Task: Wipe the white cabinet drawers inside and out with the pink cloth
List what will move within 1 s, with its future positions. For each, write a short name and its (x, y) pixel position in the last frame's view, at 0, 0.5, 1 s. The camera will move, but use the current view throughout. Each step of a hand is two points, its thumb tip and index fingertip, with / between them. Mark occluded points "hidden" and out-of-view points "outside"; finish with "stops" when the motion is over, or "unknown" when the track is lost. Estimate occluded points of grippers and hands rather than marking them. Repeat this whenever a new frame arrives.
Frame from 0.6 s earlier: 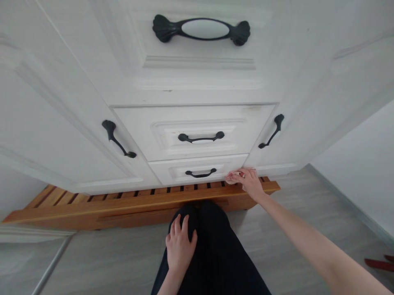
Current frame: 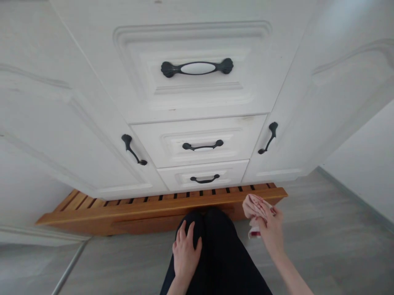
pink cloth: (256, 211) (251, 218) (251, 215)
left hand: (194, 237)/(193, 223) (206, 210)/(208, 193) (210, 161)/(215, 145)

